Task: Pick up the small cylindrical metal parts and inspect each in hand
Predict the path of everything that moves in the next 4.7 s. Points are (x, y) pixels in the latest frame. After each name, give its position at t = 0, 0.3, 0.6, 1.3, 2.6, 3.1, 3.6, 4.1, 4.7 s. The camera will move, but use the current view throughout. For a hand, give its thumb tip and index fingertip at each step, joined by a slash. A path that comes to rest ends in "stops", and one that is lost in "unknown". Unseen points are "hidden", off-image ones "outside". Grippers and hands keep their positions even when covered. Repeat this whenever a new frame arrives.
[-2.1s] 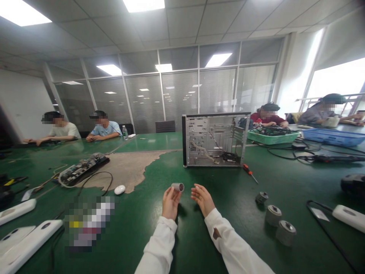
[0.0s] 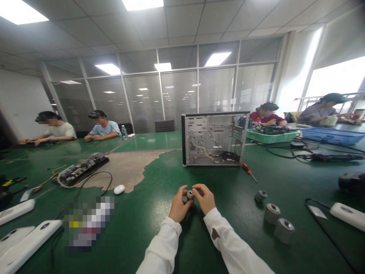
silver metal cylinder: (190, 196) (184, 193) (181, 193) (181, 193) (189, 205) (296, 262) (329, 263) stops
left hand: (191, 203)/(188, 187) (185, 198)/(182, 185) (183, 200)/(178, 184) (181, 202)/(179, 187) (183, 210)/(190, 200) (181, 208)/(187, 200) (180, 205)/(186, 198) stops
right hand: (195, 190)/(193, 188) (198, 196)/(196, 195) (204, 200)/(198, 196) (211, 196)/(206, 193) (193, 209)/(188, 198) (288, 266)/(288, 242) (226, 230)/(220, 211) (207, 213)/(200, 215) (328, 251)/(326, 248)

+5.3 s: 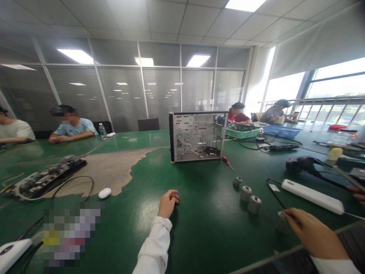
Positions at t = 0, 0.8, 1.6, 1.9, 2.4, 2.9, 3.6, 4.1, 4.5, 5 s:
silver metal cylinder: (254, 205) (254, 205) (254, 202) (224, 203) (178, 188) (179, 188) (170, 183) (168, 185) (169, 184) (172, 187)
left hand: (174, 199)/(178, 193) (174, 199)/(178, 193) (174, 199)/(178, 193) (174, 199)/(178, 193) (177, 195)/(173, 182) (182, 190)/(182, 183) (168, 182)/(165, 182) (164, 183)/(166, 182) (166, 184)/(172, 182) (169, 182)/(175, 180)
right hand: (284, 218)/(284, 215) (282, 221)/(282, 213) (255, 203)/(256, 191) (225, 205)/(222, 190) (185, 197)/(183, 180) (188, 186)/(187, 179) (186, 187)/(185, 182) (186, 188)/(184, 183) stops

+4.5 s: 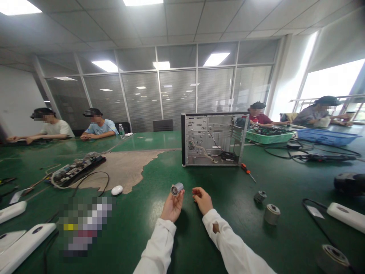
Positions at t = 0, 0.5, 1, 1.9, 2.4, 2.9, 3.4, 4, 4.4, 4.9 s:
silver metal cylinder: (177, 189) (180, 192) (190, 198) (190, 193) (186, 189) (187, 190) (181, 189) (183, 193) (189, 194) (193, 192)
left hand: (174, 188)/(180, 188) (176, 188)/(183, 186) (186, 194)/(185, 186) (191, 199)/(193, 191) (189, 196)/(187, 189) (184, 190)/(178, 185) (177, 190)/(179, 189) (180, 188)/(186, 184) (187, 192)/(186, 184) (192, 200)/(197, 193)

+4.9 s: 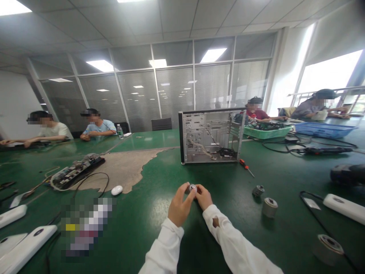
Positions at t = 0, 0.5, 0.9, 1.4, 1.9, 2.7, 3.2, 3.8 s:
silver metal cylinder: (192, 189) (189, 193) (188, 194) (188, 194) (180, 192) (178, 192) (188, 203) hidden
left hand: (191, 198)/(195, 190) (190, 200)/(187, 185) (193, 202)/(189, 191) (194, 201)/(191, 193) (185, 196)/(182, 189) (177, 202)/(180, 189) (182, 202)/(184, 191) (181, 200)/(182, 190)
right hand: (195, 193)/(192, 189) (195, 194)/(192, 188) (193, 191)/(191, 188) (191, 192)/(189, 192) (198, 194)/(196, 194) (208, 190)/(204, 188) (188, 209)/(182, 200) (278, 237)/(274, 221)

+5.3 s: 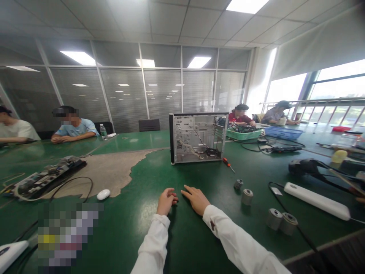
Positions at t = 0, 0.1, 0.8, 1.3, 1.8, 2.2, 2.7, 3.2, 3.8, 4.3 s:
silver metal cylinder: (247, 197) (247, 197) (247, 197) (247, 197) (247, 197) (246, 197) (232, 200) (172, 190) stops
left hand: (173, 197)/(174, 190) (173, 197)/(174, 190) (174, 197)/(174, 190) (174, 197)/(174, 190) (173, 197)/(174, 190) (173, 197)/(174, 190) (174, 197)/(174, 190) (172, 195)/(171, 185) (174, 194)/(175, 184) (171, 188)/(166, 184)
right hand: (192, 199)/(183, 193) (190, 197)/(183, 195) (269, 207)/(267, 202) (275, 213)/(273, 209) (265, 209)/(264, 202) (246, 197)/(243, 191) (233, 198)/(230, 194) (180, 197)/(180, 181) (183, 192)/(181, 184) (183, 194)/(179, 187)

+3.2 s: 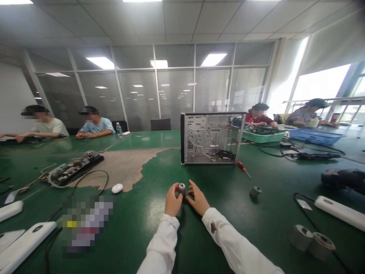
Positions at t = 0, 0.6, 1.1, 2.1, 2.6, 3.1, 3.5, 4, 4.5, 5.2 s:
silver metal cylinder: (181, 190) (182, 188) (181, 188) (189, 188) (189, 189) (181, 186) (180, 188) (182, 189) (186, 188) (191, 193)
left hand: (181, 195)/(180, 184) (183, 194)/(184, 184) (181, 188)/(175, 183) (184, 187)/(187, 188) (184, 187)/(191, 189) (175, 185)/(183, 187) (176, 185)/(184, 181) (178, 185)/(186, 181) (187, 192)/(184, 181) (196, 201)/(193, 182)
right hand: (189, 197)/(189, 181) (193, 193)/(190, 184) (193, 195)/(189, 187) (189, 193)/(190, 186) (190, 193)/(190, 185) (194, 189)/(193, 182) (195, 188)/(194, 183) (194, 188)/(193, 184) (194, 189)/(193, 185) (192, 188)/(189, 191)

